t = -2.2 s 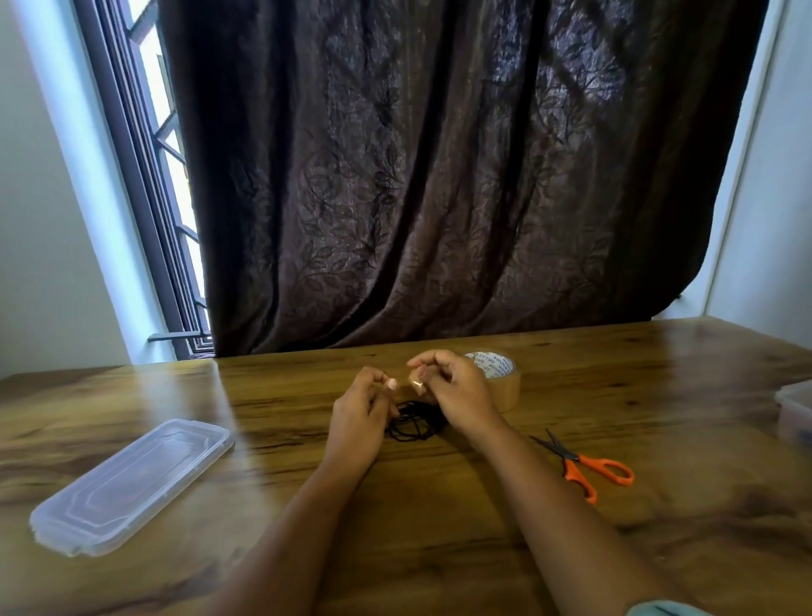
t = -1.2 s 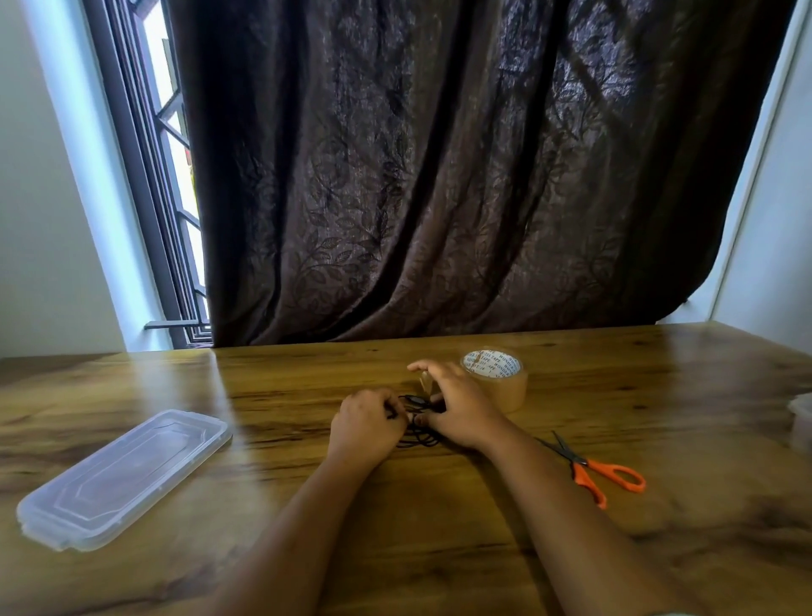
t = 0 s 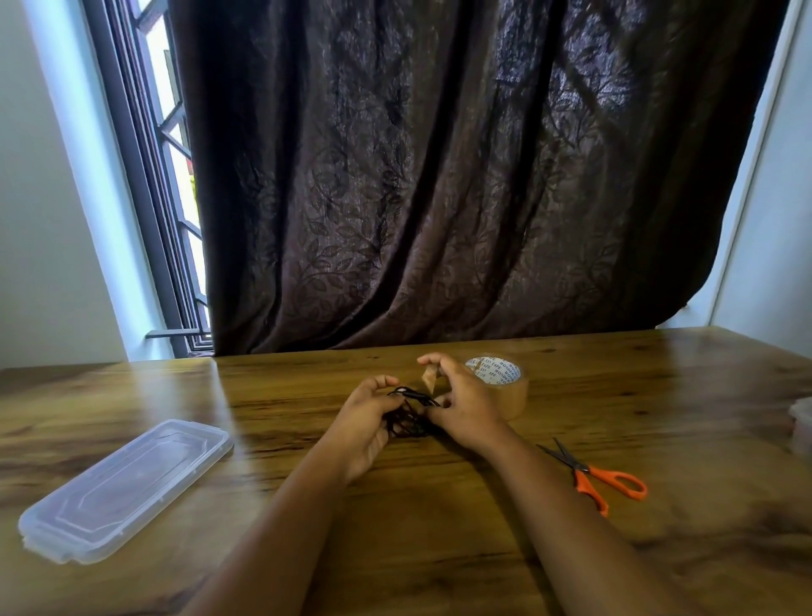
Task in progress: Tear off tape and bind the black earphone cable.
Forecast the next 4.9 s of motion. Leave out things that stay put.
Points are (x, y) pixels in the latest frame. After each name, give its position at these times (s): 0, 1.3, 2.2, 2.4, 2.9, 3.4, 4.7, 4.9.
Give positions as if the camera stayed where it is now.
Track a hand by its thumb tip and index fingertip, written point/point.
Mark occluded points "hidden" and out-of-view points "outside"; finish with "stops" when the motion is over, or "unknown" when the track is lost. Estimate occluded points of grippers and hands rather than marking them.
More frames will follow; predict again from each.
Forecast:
piece of brown tape: (430, 376) (438, 362) (434, 358) (433, 353) (409, 372) (407, 394) (414, 394) (415, 392)
left hand: (399, 396)/(403, 382) (399, 388)/(415, 381) (404, 383)/(417, 392) (396, 380)/(408, 390) (394, 379)/(410, 390) (392, 376)/(413, 390) (402, 371)/(422, 384) (409, 376)/(422, 389)
right hand: (420, 409)/(413, 360) (416, 394)/(420, 345) (420, 388)/(437, 327) (421, 370)/(435, 325) (401, 374)/(401, 352) (407, 377)/(395, 363) (417, 398)/(395, 359) (415, 397)/(396, 354)

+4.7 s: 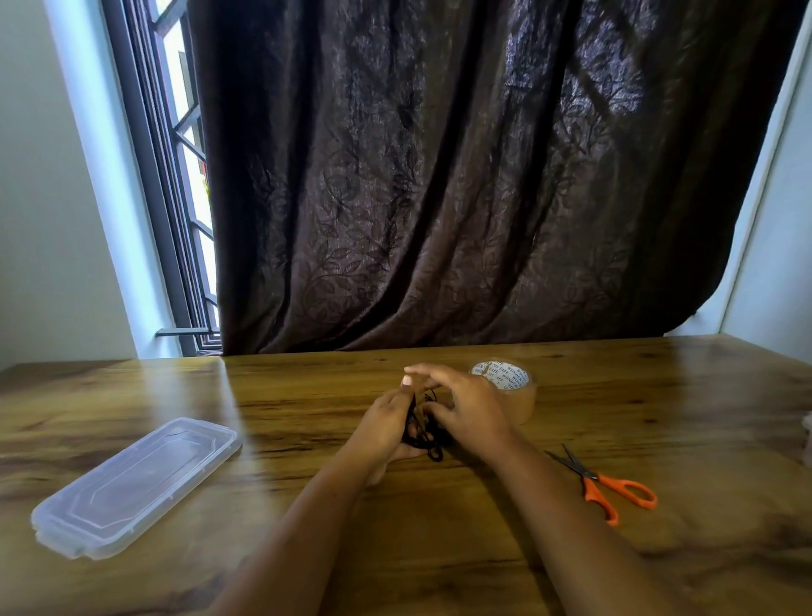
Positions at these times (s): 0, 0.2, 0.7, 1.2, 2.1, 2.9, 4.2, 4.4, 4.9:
left hand: (411, 374)/(430, 388) (417, 379)/(429, 392) (434, 402)/(437, 397) (422, 392)/(425, 398) (417, 384)/(416, 395) (417, 391)/(403, 380) (426, 386)/(420, 376) stops
right hand: (425, 402)/(404, 362) (423, 400)/(404, 357) (426, 399)/(415, 370) (421, 394)/(427, 383) (424, 386)/(426, 378) (424, 381)/(426, 386) (429, 379)/(423, 383) (430, 380)/(422, 379) (429, 375)/(432, 369)

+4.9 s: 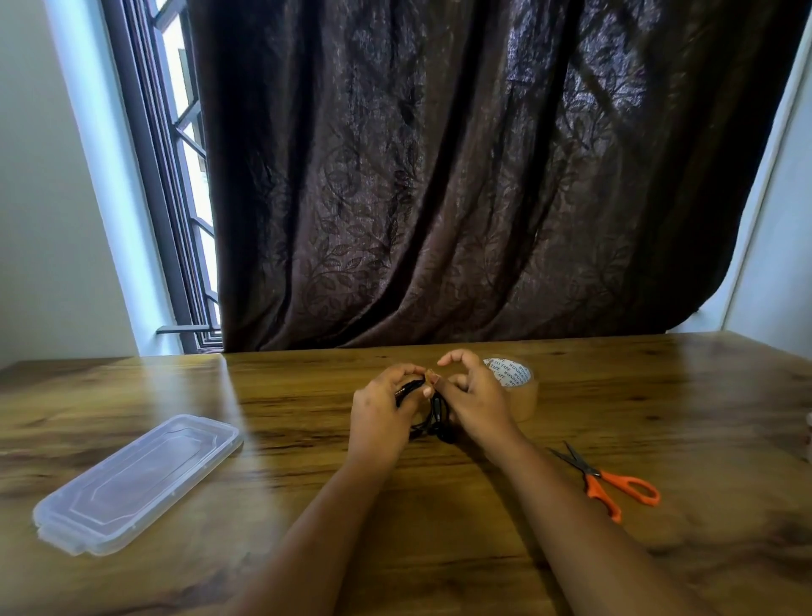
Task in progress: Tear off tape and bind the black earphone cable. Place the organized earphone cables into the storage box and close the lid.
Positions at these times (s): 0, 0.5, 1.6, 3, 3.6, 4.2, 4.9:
coiled black earphone cable: (428, 411) (427, 411) (416, 404) (420, 400) (430, 392) (533, 460) outside
piece of brown tape: (430, 380) (424, 379) (415, 379) (413, 383) (427, 381) (563, 462) outside
left hand: (424, 387)/(426, 368) (424, 385)/(416, 357) (405, 372)/(415, 375) (400, 388)/(406, 380) (417, 391)/(415, 383) (546, 480)/(546, 466) outside
right hand: (430, 371)/(434, 366) (428, 368)/(417, 393) (421, 386)/(417, 380) (429, 394)/(440, 377) (451, 388)/(449, 382) (602, 481)/(593, 461) outside

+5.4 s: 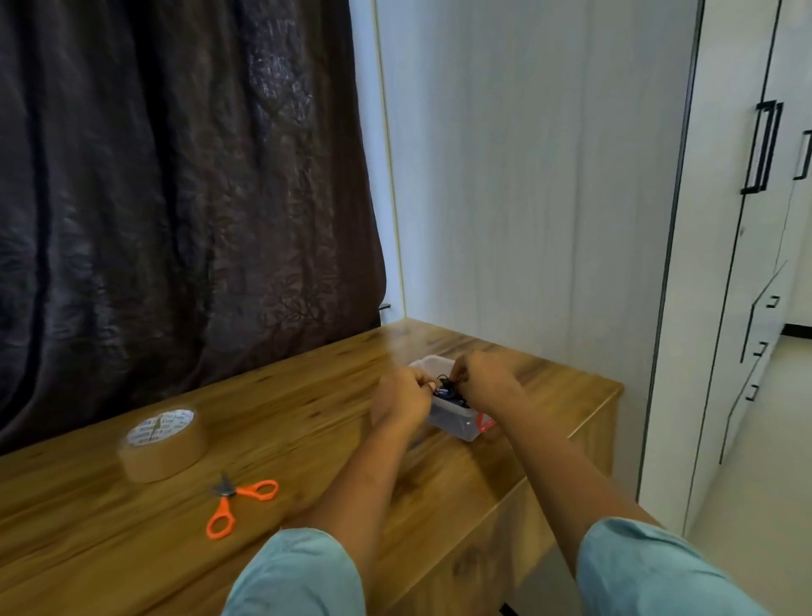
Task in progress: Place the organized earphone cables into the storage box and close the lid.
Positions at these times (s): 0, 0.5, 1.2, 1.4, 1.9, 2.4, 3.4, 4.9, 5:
coiled black earphone cable: (448, 390) outside outside outside outside outside outside hidden hidden
clear plastic box with red latches: (450, 403) (450, 400) (228, 434) (94, 518) outside (8, 555) outside outside outside
left hand: (429, 379)/(434, 378) (425, 374)/(430, 379) (197, 430)/(169, 414) (56, 516)/(0, 499) outside outside outside outside outside
right hand: (463, 381)/(454, 380) (490, 382)/(498, 366) (292, 396)/(281, 371) (164, 452)/(145, 436) (66, 500)/(53, 480) (70, 482)/(69, 466) outside (48, 476)/(54, 500) (58, 472)/(60, 500)

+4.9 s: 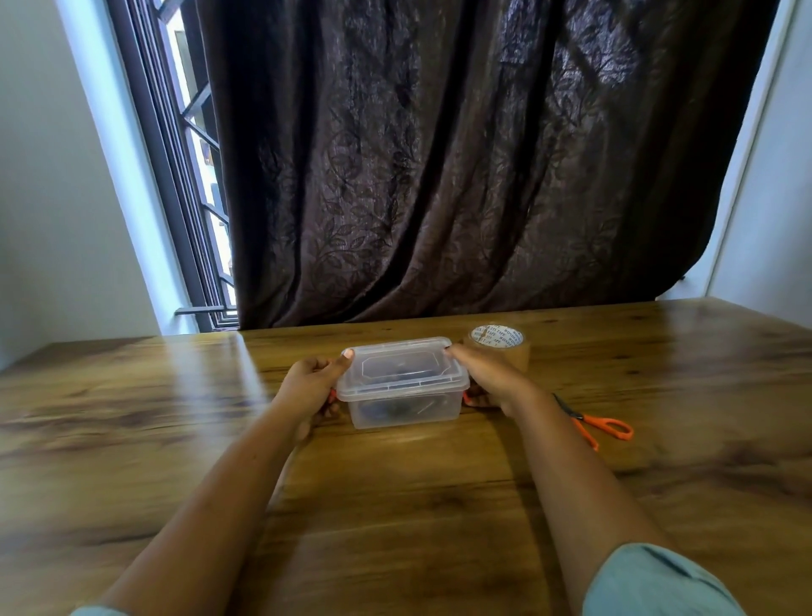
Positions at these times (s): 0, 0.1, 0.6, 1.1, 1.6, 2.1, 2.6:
clear plastic box with red latches: (405, 398) (401, 398) (402, 397) (403, 397) (403, 396) (402, 392) (401, 372)
clear plastic lid: (401, 367) (401, 364) (399, 366) (400, 369) (399, 367) (398, 364) (397, 329)
left hand: (351, 349)/(346, 372) (349, 346)/(349, 366) (349, 364)/(351, 365) (354, 375)/(354, 374) (351, 373)/(346, 379) (343, 358)/(339, 381) (349, 341)/(345, 345)
right hand: (445, 346)/(438, 366) (450, 346)/(444, 367) (434, 357)/(429, 347) (434, 366)/(436, 358) (435, 350)/(452, 359) (440, 343)/(443, 349) (439, 326)/(441, 348)

